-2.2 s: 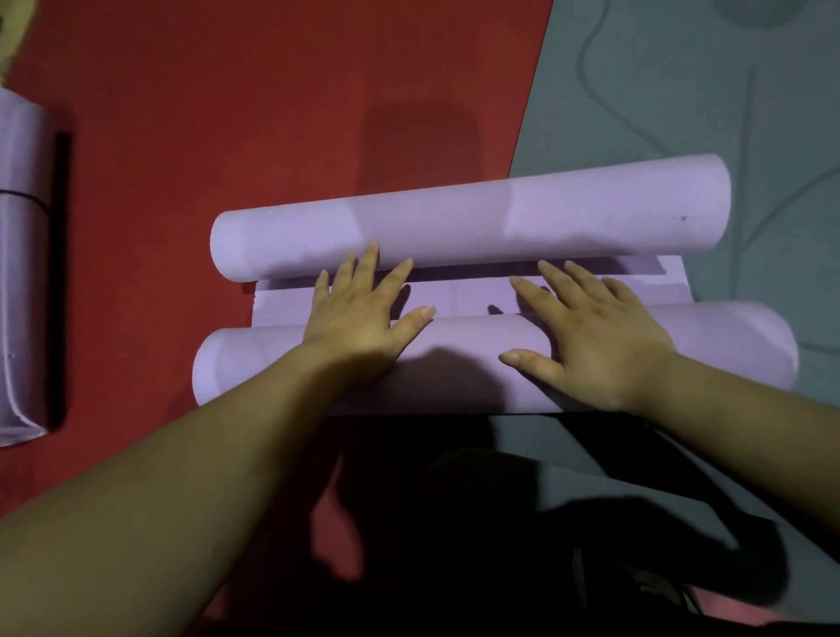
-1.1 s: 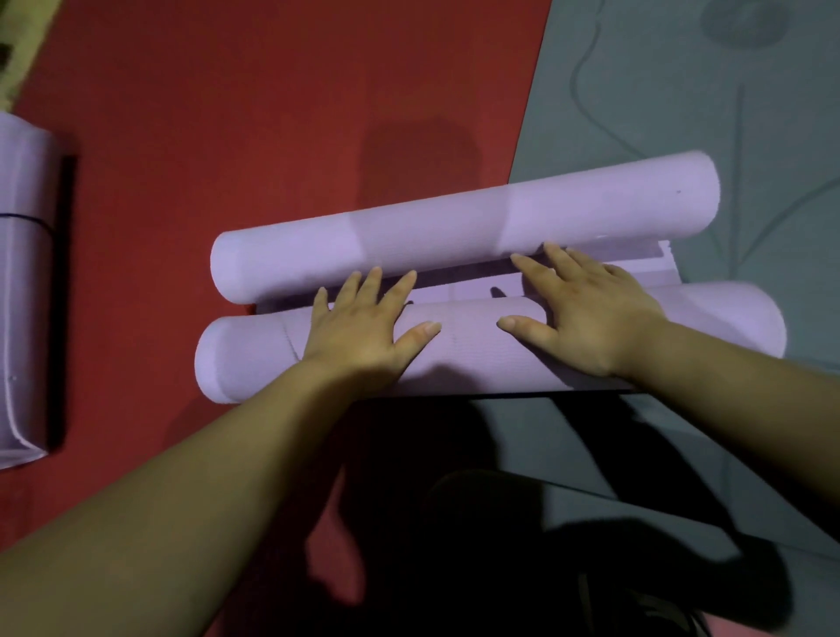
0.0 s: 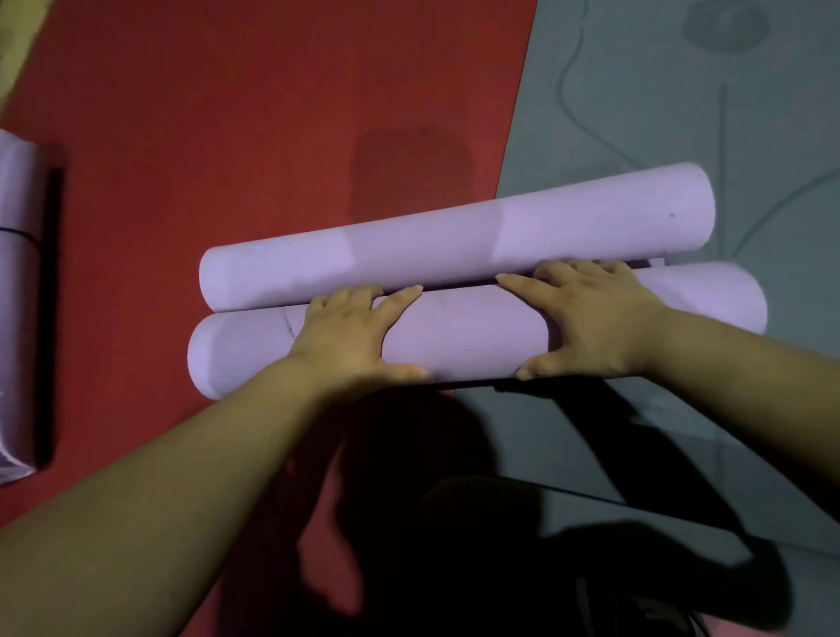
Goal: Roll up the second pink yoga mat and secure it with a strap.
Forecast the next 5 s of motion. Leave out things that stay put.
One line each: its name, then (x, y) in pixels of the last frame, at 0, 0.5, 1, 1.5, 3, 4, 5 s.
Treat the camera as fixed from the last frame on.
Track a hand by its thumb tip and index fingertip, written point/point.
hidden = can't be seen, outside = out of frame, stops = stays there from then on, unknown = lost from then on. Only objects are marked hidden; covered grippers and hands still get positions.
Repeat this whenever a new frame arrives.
pink yoga mat: (466, 299) (489, 385) (484, 386) (482, 367) (477, 332) (477, 304) (474, 290)
left hand: (426, 369)/(411, 284) (442, 439)/(433, 354) (442, 401)/(423, 342) (433, 346)/(409, 287) (439, 318)/(410, 264) (442, 301)/(411, 245) (436, 346)/(413, 250)
right hand: (519, 372)/(504, 273) (557, 450)/(518, 351) (535, 407)/(524, 331) (520, 377)/(527, 309) (506, 333)/(522, 260) (510, 303)/(525, 239) (532, 352)/(509, 248)

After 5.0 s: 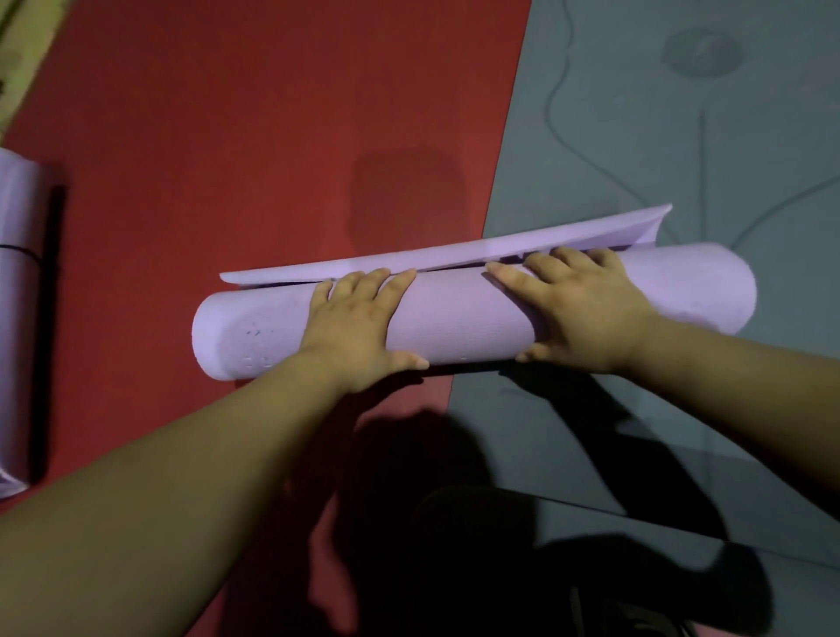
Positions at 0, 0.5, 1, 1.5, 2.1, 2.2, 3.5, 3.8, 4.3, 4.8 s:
pink yoga mat: (466, 305) (480, 408) (478, 397) (484, 435) (492, 459) (498, 452) hidden hidden hidden hidden
left hand: (429, 359)/(407, 266) (439, 415)/(422, 348) (437, 353)/(414, 324) (441, 435)/(401, 386) (316, 426)/(302, 412) (266, 429)/(223, 420) unknown
right hand: (523, 364)/(499, 264) (521, 406)/(520, 332) (506, 361)/(512, 309) (525, 452)/(542, 382) (429, 437)/(451, 411) (386, 437)/(404, 396) unknown

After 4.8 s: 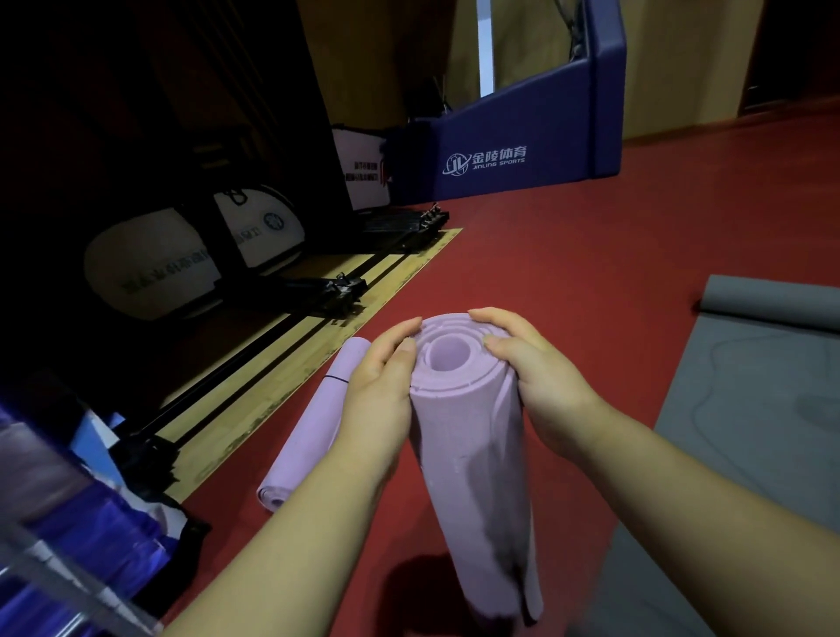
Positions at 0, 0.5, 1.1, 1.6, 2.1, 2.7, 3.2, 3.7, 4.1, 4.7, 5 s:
pink yoga mat: (475, 473) (484, 481) (452, 524) (523, 509) (476, 543) (351, 635) outside outside outside (427, 538) (505, 542)
black elastic strap: hidden hidden hidden hidden hidden outside outside outside outside (248, 444) (383, 375)
left hand: (407, 344)/(427, 323) (422, 338)/(446, 324) (363, 363)/(390, 356) (391, 378)/(415, 371) (291, 416)/(301, 421) outside outside outside outside (279, 403)/(271, 385) (405, 375)/(401, 347)
right hand: (484, 342)/(463, 318) (486, 345)/(474, 343) (422, 379)/(399, 360) (394, 407)/(397, 413) (345, 496)/(351, 473) outside/(267, 628) outside outside outside/(269, 636) (337, 476)/(359, 426) (426, 453)/(456, 399)

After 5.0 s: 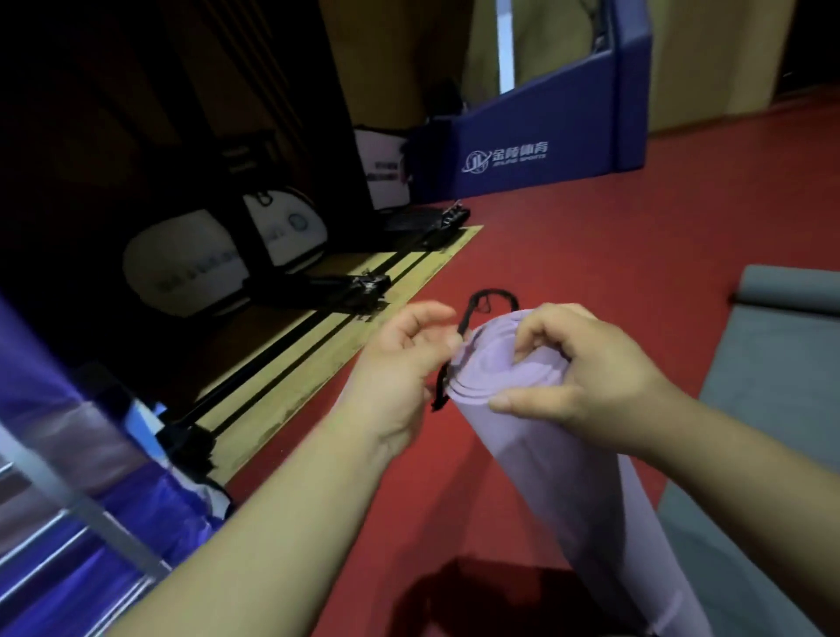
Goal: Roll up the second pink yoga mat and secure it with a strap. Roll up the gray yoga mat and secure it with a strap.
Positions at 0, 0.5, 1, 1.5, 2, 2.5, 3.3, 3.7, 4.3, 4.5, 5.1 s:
pink yoga mat: (577, 493) (591, 475) (597, 471) (540, 458) (528, 469) (535, 466) (534, 454) (522, 447) (521, 456) (523, 449) (450, 395)
black elastic strap: (465, 328) (510, 320) (525, 334) (495, 286) (492, 314) (506, 313) (520, 357) (520, 398) (531, 478) (529, 478) (457, 366)
left hand: (467, 341)/(464, 315) (514, 353)/(511, 324) (578, 405)/(540, 311) (530, 382)/(508, 270) (515, 395)/(495, 320) (520, 373)/(467, 331) (521, 360)/(472, 301) (516, 424)/(451, 322) (517, 516)/(467, 401) (521, 506)/(467, 390) (457, 391)/(419, 346)
right hand: (495, 411)/(520, 363) (579, 295)/(571, 283) (579, 285)/(575, 276) (568, 275)/(549, 252) (546, 290)/(542, 288) (539, 341)/(543, 290) (549, 354)/(563, 274) (542, 416)/(559, 306) (552, 486)/(568, 382) (549, 476)/(566, 375) (515, 380)/(534, 349)

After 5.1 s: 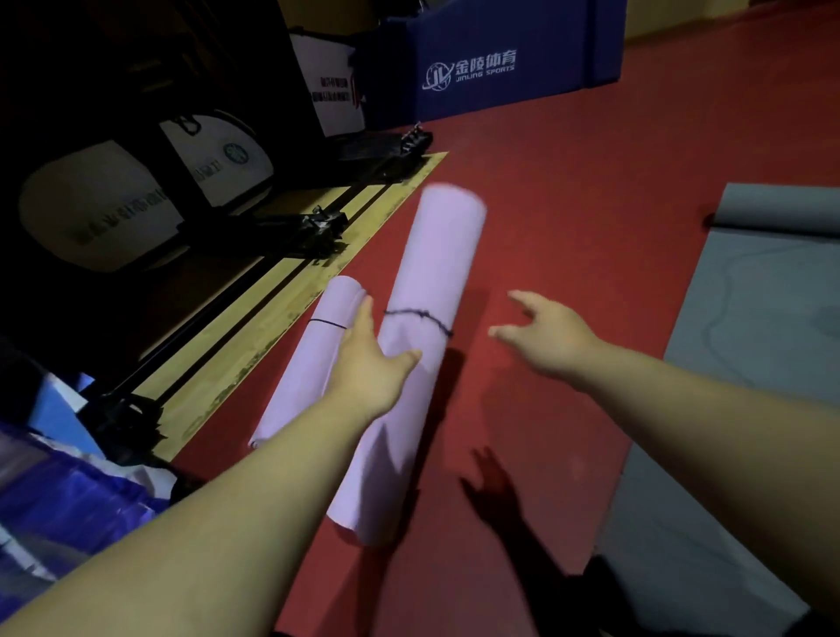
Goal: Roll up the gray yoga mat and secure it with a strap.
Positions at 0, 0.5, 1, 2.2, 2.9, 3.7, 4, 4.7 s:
pink yoga mat: (413, 348) (394, 390) (394, 390) hidden hidden hidden hidden hidden
black elastic strap: (420, 315) (433, 337) (433, 337) hidden hidden hidden hidden hidden
gray yoga mat: (768, 335) (768, 335) outside outside outside outside outside outside
left hand: (417, 350)/(367, 297) (612, 521)/(587, 464) (667, 512)/(676, 509) outside/(762, 622) outside/(767, 619) outside/(764, 636) outside outside
right hand: (487, 333)/(508, 293) (708, 624)/(696, 547) (824, 595)/(811, 572) outside outside outside outside outside

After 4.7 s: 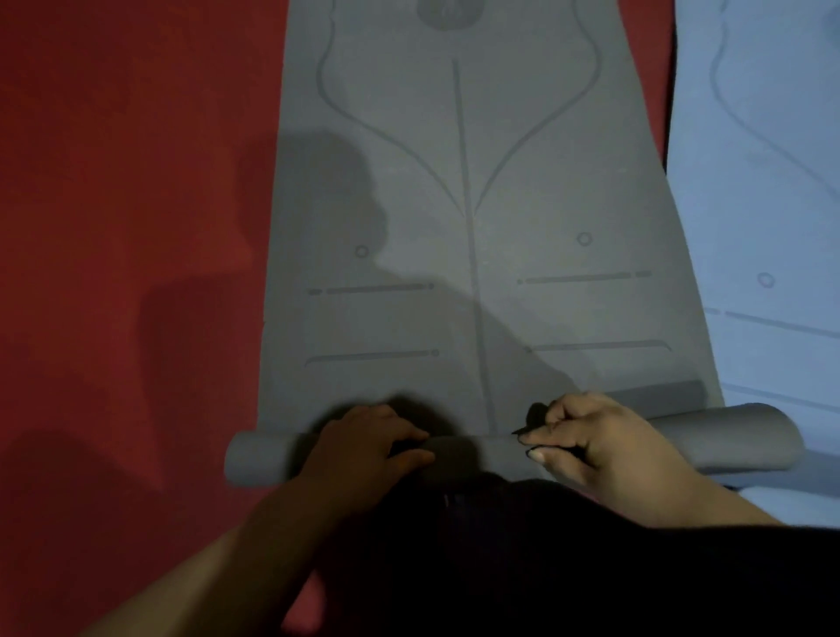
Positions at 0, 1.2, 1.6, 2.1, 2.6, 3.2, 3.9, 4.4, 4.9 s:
gray yoga mat: (466, 184) (464, 170) (457, 169) (458, 174) (459, 161) (456, 156) (460, 146) (457, 134) (460, 126)
left hand: (431, 451)/(427, 430) (441, 404)/(432, 397) (448, 401)/(444, 380) (441, 420)/(441, 377) (440, 386)/(448, 346) (434, 394)/(424, 352) (437, 357)/(432, 310) (435, 351)/(427, 309) (435, 330)/(428, 292)
right hand: (533, 462)/(517, 436) (523, 418)/(511, 397) (521, 413)/(510, 377) (518, 399)/(504, 367) (517, 401)/(511, 354) (515, 369)/(505, 332) (516, 360)/(510, 321) (514, 348)/(511, 304) (510, 335)/(506, 298)

